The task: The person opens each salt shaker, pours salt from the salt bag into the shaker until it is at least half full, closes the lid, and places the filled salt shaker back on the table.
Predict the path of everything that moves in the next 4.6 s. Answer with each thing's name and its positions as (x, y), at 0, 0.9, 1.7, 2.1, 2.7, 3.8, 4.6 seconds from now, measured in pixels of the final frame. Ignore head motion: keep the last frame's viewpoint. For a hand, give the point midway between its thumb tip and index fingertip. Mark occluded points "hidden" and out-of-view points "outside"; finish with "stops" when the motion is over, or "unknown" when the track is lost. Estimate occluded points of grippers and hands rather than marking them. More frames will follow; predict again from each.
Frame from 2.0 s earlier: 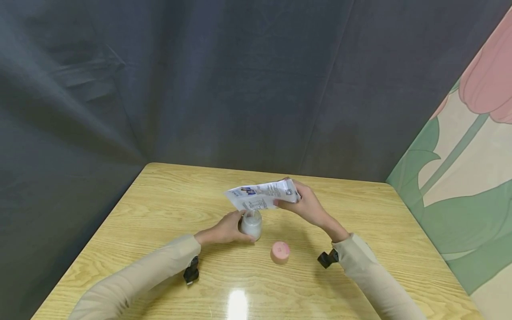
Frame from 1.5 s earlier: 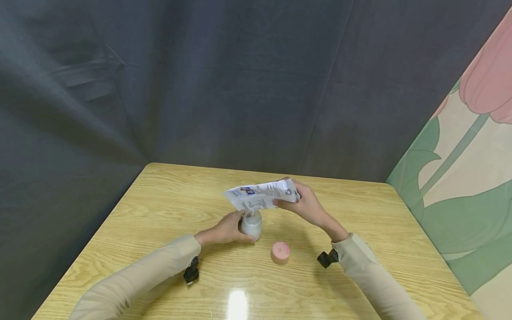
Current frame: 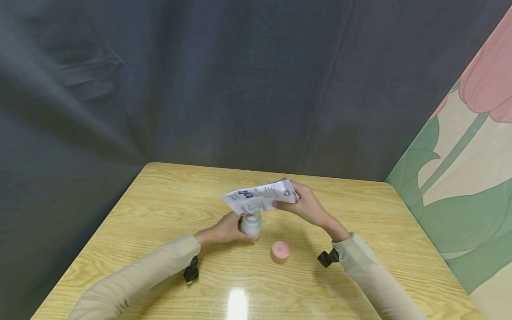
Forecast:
white printed salt bag: (261, 197) (260, 198) (261, 198) (263, 197) (264, 198) (270, 198) (279, 200)
right hand: (279, 197) (278, 198) (280, 198) (281, 197) (282, 198) (286, 201) (290, 206)

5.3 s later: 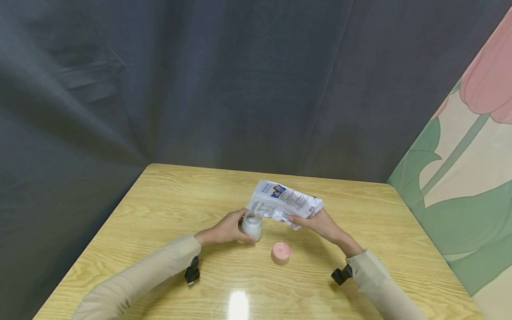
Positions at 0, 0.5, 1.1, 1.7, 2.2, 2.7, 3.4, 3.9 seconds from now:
white printed salt bag: (283, 204) (286, 206) (287, 207) (292, 202) (292, 198) (292, 198) (293, 198) hidden
left hand: (262, 228) (262, 226) (264, 226) (268, 214) (272, 205) (275, 202) (278, 200) unknown
right hand: (293, 209) (299, 213) (299, 215) (300, 212) (298, 210) (297, 209) (308, 206) unknown

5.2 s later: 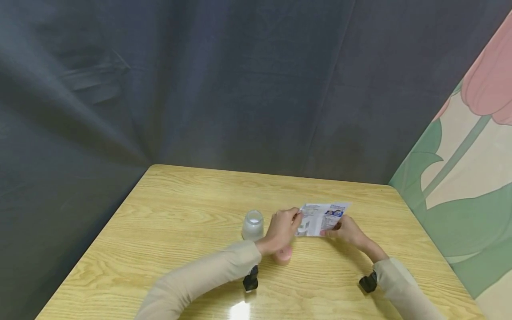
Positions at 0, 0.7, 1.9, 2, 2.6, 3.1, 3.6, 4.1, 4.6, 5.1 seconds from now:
right hand: (328, 227) (328, 228) (327, 227) (327, 227) (328, 227) (331, 225) (332, 227) (340, 236) (335, 235) (327, 235)

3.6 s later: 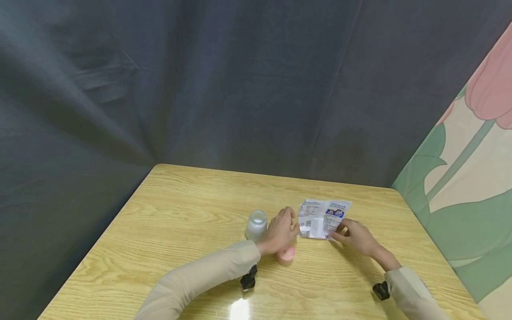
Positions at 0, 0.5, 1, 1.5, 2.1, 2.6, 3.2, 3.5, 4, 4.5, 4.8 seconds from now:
left hand: (303, 221) (304, 224) (308, 225) (309, 226) (310, 224) (311, 220) (305, 210) (298, 206) (285, 199) (274, 204) (271, 210)
right hand: (335, 228) (343, 238) (338, 236) (329, 236) (324, 237) (321, 237) (317, 239) (311, 240) (297, 243) (291, 250) (289, 252)

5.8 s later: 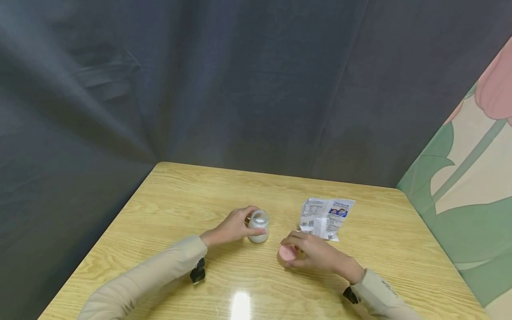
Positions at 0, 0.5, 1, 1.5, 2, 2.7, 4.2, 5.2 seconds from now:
pink salt shaker lid: (287, 255) (283, 234) (279, 220) (271, 213) (265, 213) stops
right hand: (289, 255) (286, 233) (281, 220) (274, 213) (269, 211) (264, 214) stops

